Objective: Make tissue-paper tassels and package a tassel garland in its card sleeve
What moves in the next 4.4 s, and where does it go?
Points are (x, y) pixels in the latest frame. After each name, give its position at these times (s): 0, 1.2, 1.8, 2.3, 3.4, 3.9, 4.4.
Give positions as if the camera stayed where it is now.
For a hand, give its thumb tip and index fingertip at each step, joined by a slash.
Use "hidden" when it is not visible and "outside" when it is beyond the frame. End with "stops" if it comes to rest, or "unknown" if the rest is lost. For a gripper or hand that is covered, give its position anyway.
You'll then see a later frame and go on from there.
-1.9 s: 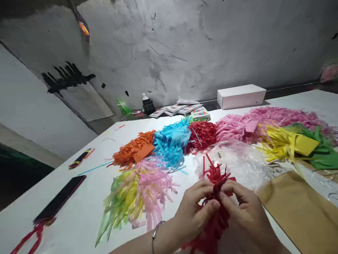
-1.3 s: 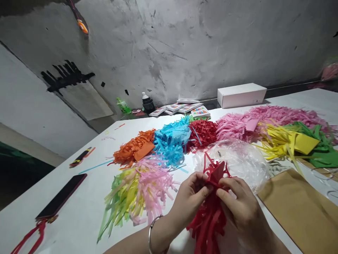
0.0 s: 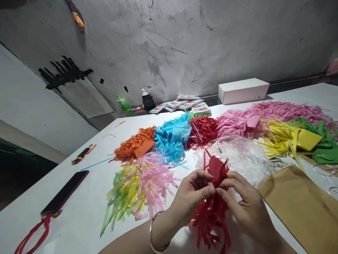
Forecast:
left hand: (217, 190)/(212, 181) (212, 182)/(211, 175) (212, 184)/(213, 177) (211, 186)/(213, 177) (218, 187)/(215, 181) (214, 180)/(211, 176) (200, 173)/(204, 179)
right hand: (221, 187)/(220, 193) (220, 188)/(213, 191) (217, 188)/(213, 191) (219, 186)/(214, 192) (217, 187)/(214, 194) (225, 181)/(226, 189) (230, 179)/(232, 177)

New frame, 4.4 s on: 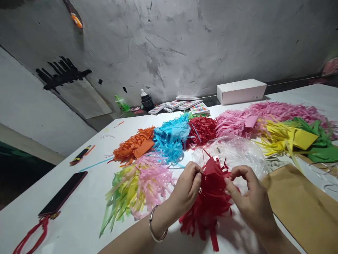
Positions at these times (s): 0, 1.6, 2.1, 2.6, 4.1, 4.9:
folded stack of red fringed tissue: (211, 192) (184, 128) (203, 130) stops
red fringed tissue sheet: hidden hidden (248, 199) (225, 247) (210, 233) (212, 230)
left hand: (199, 172)/(203, 178) (177, 109)/(177, 107) (239, 197)/(243, 174) outside (201, 247)/(199, 218) (195, 253)/(210, 235)

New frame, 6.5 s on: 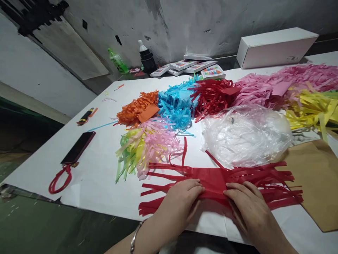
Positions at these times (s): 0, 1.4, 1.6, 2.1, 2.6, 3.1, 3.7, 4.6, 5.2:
red fringed tissue sheet: (212, 185) (204, 192) (205, 192) (205, 193) (208, 194) (206, 191) (206, 193) (210, 194) (207, 193)
left hand: (201, 201)/(207, 192) (195, 174)/(193, 179) (194, 176)/(197, 171) (194, 185)/(197, 185) (204, 192)/(207, 197) (190, 175)/(190, 180) (199, 181)/(199, 175) (198, 181)/(195, 186) (203, 184)/(199, 181)
right hand: (235, 198)/(224, 195) (223, 196)/(209, 189) (220, 194)/(208, 188) (224, 194)/(210, 189) (221, 198)/(208, 191) (223, 173)/(224, 181) (218, 181)/(211, 185) (228, 188)/(226, 192) (219, 191)/(211, 192)

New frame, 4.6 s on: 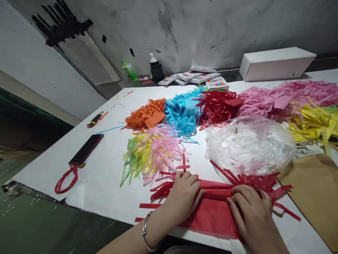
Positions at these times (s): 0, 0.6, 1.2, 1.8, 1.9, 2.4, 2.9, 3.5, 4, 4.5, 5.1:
red fringed tissue sheet: (214, 203) (210, 202) (209, 201) (211, 203) (208, 204) (212, 206) (213, 204) (211, 200) (227, 201) (232, 194) (238, 182)
left hand: (202, 189)/(199, 194) (207, 192)/(203, 189) (202, 191)/(203, 193) (204, 192)/(206, 194) (205, 192)/(205, 198) (201, 202)/(203, 205) (199, 195)/(199, 198) (208, 199)/(206, 201) (208, 217)/(220, 193) unknown
right hand: (232, 198)/(230, 201) (223, 201)/(215, 201) (223, 198)/(213, 197) (220, 201)/(212, 198) (218, 203)/(210, 201) (234, 215)/(220, 209) (228, 204)/(224, 207) (220, 201)/(213, 202) (270, 180)/(266, 175) unknown

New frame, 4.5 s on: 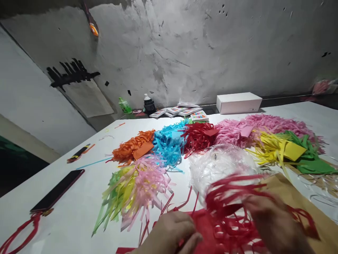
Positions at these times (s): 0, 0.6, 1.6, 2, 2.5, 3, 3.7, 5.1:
red fringed tissue sheet: (210, 224) (211, 208) (216, 200) (215, 206) (213, 209) (205, 225) (207, 227) (205, 228)

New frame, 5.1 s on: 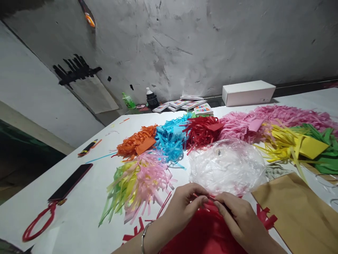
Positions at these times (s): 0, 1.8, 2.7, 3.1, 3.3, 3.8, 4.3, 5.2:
red fringed tissue sheet: (205, 231) (198, 252) (208, 249) (205, 252) outside (203, 242) (200, 239) (200, 239)
crumpled clear plastic bag: (227, 168) (227, 168) (223, 169) (215, 173) stops
left hand: (207, 200)/(211, 199) outside/(193, 231) outside/(205, 247) outside outside (188, 231)/(188, 239) (189, 234)/(189, 231) (183, 231)/(183, 239)

